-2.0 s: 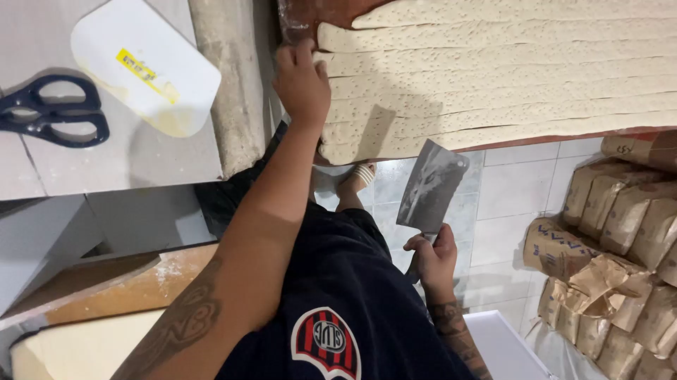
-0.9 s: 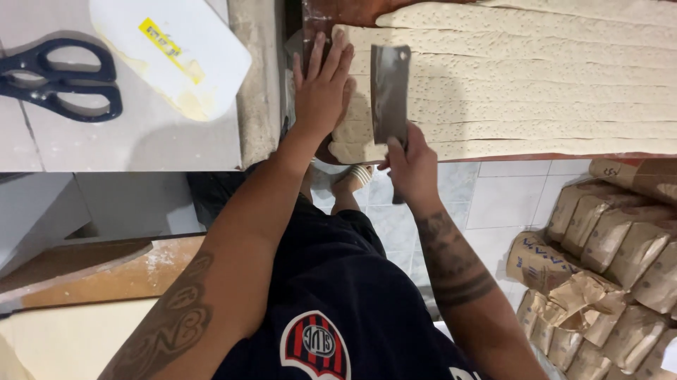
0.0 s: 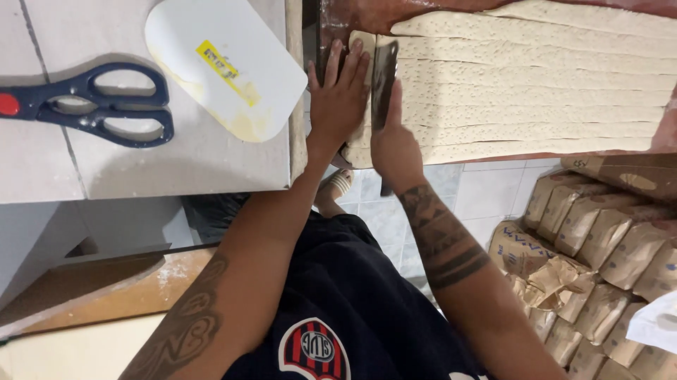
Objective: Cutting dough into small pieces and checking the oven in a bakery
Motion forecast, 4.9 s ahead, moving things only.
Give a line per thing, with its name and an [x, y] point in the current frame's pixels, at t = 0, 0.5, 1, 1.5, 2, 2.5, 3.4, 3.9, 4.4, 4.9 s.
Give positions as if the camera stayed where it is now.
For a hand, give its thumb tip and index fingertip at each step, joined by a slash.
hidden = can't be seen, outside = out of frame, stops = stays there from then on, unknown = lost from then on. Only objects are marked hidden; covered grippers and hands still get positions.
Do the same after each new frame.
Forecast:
steel cleaver with dark handle: [383, 97] [382, 143] [378, 174] [411, 175] [413, 52] [403, 133] [415, 204] [436, 44] [426, 126] [419, 166]
left hand: [366, 84]/[368, 52] [368, 145]/[372, 119] [361, 139]/[374, 122] [377, 125]/[383, 99] [392, 91]/[396, 56] [367, 121]/[402, 88] [397, 145]/[396, 123] [418, 82]/[418, 40] [412, 82]/[419, 43] [408, 152]/[416, 118]
right hand: [383, 136]/[405, 84] [382, 177]/[400, 132] [375, 207]/[391, 168] [408, 204]/[431, 171] [407, 92]/[434, 42] [400, 168]/[418, 124] [411, 231]/[432, 203] [436, 84]/[458, 27] [425, 158]/[445, 117] [418, 197]/[436, 159]

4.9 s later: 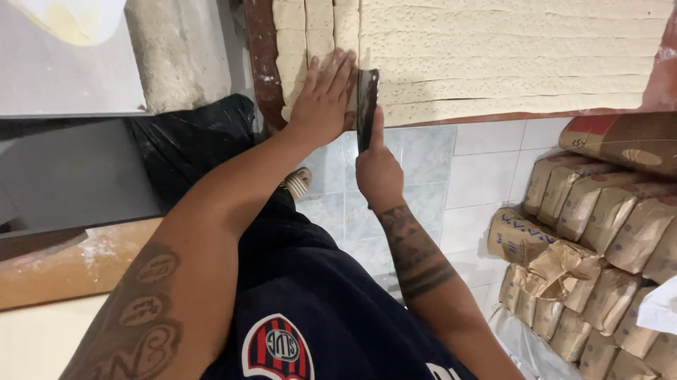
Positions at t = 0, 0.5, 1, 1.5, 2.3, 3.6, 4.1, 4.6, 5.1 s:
steel cleaver with dark handle: [366, 121] [376, 174] outside [391, 73] [437, 76] [413, 113] [462, 48] outside [446, 67]
left hand: [355, 108]/[357, 66] [363, 108]/[360, 66] [380, 20]/outside [367, 62]/[391, 23] [400, 66]/[397, 22] [395, 119]/[403, 72] [411, 55]/[427, 8] [440, 25]/outside [431, 113]/[431, 64]
right hand: [368, 158]/[383, 111] [377, 204]/[395, 169] outside [390, 115]/[408, 65] [431, 113]/[460, 72] [411, 148]/[430, 107] [456, 85]/[485, 40] [451, 40]/outside [446, 107]/[467, 54]

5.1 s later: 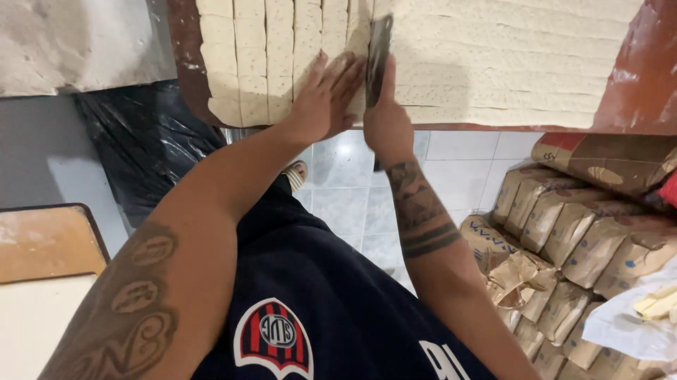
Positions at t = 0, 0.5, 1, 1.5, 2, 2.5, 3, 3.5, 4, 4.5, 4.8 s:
steel cleaver with dark handle: [377, 72] [373, 116] outside [403, 50] [396, 123] [396, 168] outside [428, 59] [418, 121] [415, 162] [468, 15]
left hand: [364, 118]/[366, 67] [357, 115]/[366, 63] [392, 26]/outside [388, 23]/outside [387, 119]/[390, 71] [391, 112]/[395, 68] [423, 8]/outside [420, 10]/outside [405, 111]/[410, 62] [403, 96]/[416, 54] [424, 16]/outside
right hand: [377, 114]/[397, 60] [369, 154]/[390, 108] [421, 1]/outside [399, 92]/[422, 37] [396, 158]/[413, 111] [396, 198]/[413, 163] outside [425, 99]/[445, 49] [417, 156]/[436, 111] [416, 192]/[431, 157] [460, 55]/[493, 8]

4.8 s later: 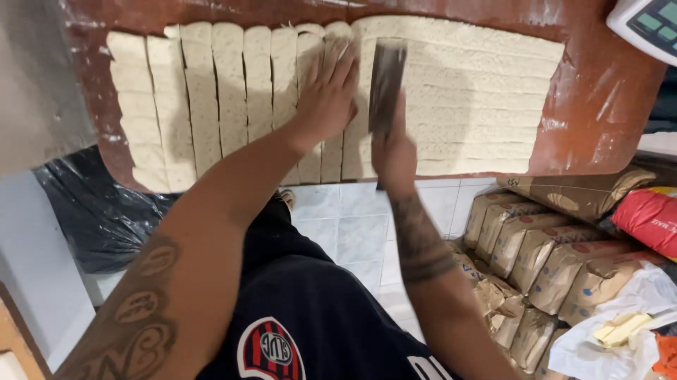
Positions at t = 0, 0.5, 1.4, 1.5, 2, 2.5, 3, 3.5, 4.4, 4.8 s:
steel cleaver with dark handle: [385, 98] [381, 69] [368, 169] [370, 167] [410, 88] [403, 83] [396, 147] [394, 185] [424, 55] [416, 117]
left hand: [348, 95]/[360, 57] [359, 72]/[368, 29] [358, 172]/[359, 132] [358, 172]/[360, 133] [368, 109]/[382, 65] [391, 103]/[393, 50] [384, 180]/[384, 136] [384, 172]/[385, 130] [413, 79]/[416, 44] [403, 150]/[412, 109]
right hand: [382, 132]/[405, 95] [374, 97]/[399, 58] [364, 201]/[383, 163] [368, 201]/[385, 160] [405, 120]/[430, 87] [393, 108]/[423, 72] [395, 178]/[413, 136] [394, 220]/[408, 176] [419, 87]/[448, 41] [413, 147]/[434, 108]

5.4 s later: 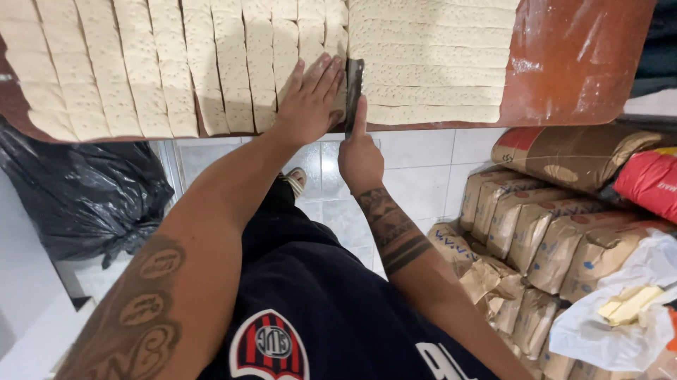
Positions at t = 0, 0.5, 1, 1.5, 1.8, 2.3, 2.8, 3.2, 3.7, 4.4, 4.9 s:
steel cleaver with dark handle: [352, 107] [388, 97] outside [381, 59] [379, 122] [386, 148] outside [402, 44] [400, 100] [412, 152] outside
left hand: [342, 114]/[341, 69] [354, 83]/[355, 49] [368, 21]/outside [375, 121]/[368, 67] [367, 118]/[365, 68] [371, 100]/[371, 66] [397, 7]/outside [393, 16]/outside [394, 104]/[385, 57] [392, 94]/[388, 53] [416, 9]/outside
right hand: [351, 146]/[367, 100] [383, 131]/[404, 94] outside [384, 98]/[402, 46] [379, 155]/[395, 109] [382, 176]/[401, 142] outside [403, 83]/[422, 30] [402, 135]/[416, 85] [417, 181]/[429, 149] outside

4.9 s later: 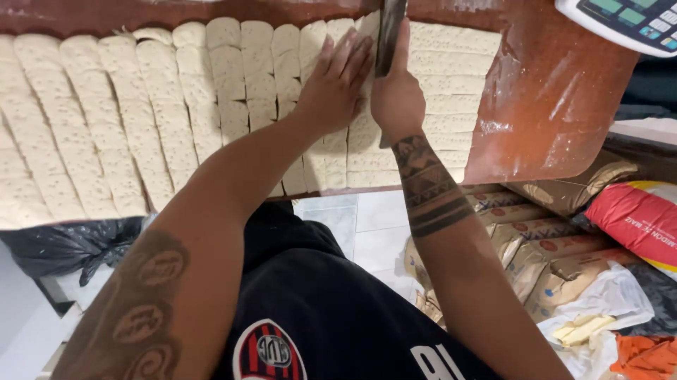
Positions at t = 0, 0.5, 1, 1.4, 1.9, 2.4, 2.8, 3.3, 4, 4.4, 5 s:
steel cleaver with dark handle: [387, 44] [376, 140] [369, 193] [371, 227] [420, 99] [405, 104] [402, 138] [395, 171] [443, 57] [433, 84] [418, 178]
left hand: [369, 95]/[373, 51] [370, 102]/[367, 61] [361, 173]/[365, 137] [367, 179]/[368, 137] [389, 101]/[395, 57] [392, 86]/[397, 36] [387, 177]/[390, 134] [387, 169]/[386, 131] [414, 76]/[421, 25] [423, 73]/[426, 25] [408, 171]/[408, 133]
right hand: [385, 75]/[412, 24] [375, 175]/[394, 133] [366, 224]/[383, 188] [368, 260]/[384, 224] [414, 130]/[441, 92] [404, 142]/[424, 92] [398, 174]/[421, 127] [393, 208]/[411, 164] [436, 92]/[466, 46] [434, 121]/[454, 71] [414, 209]/[434, 165]

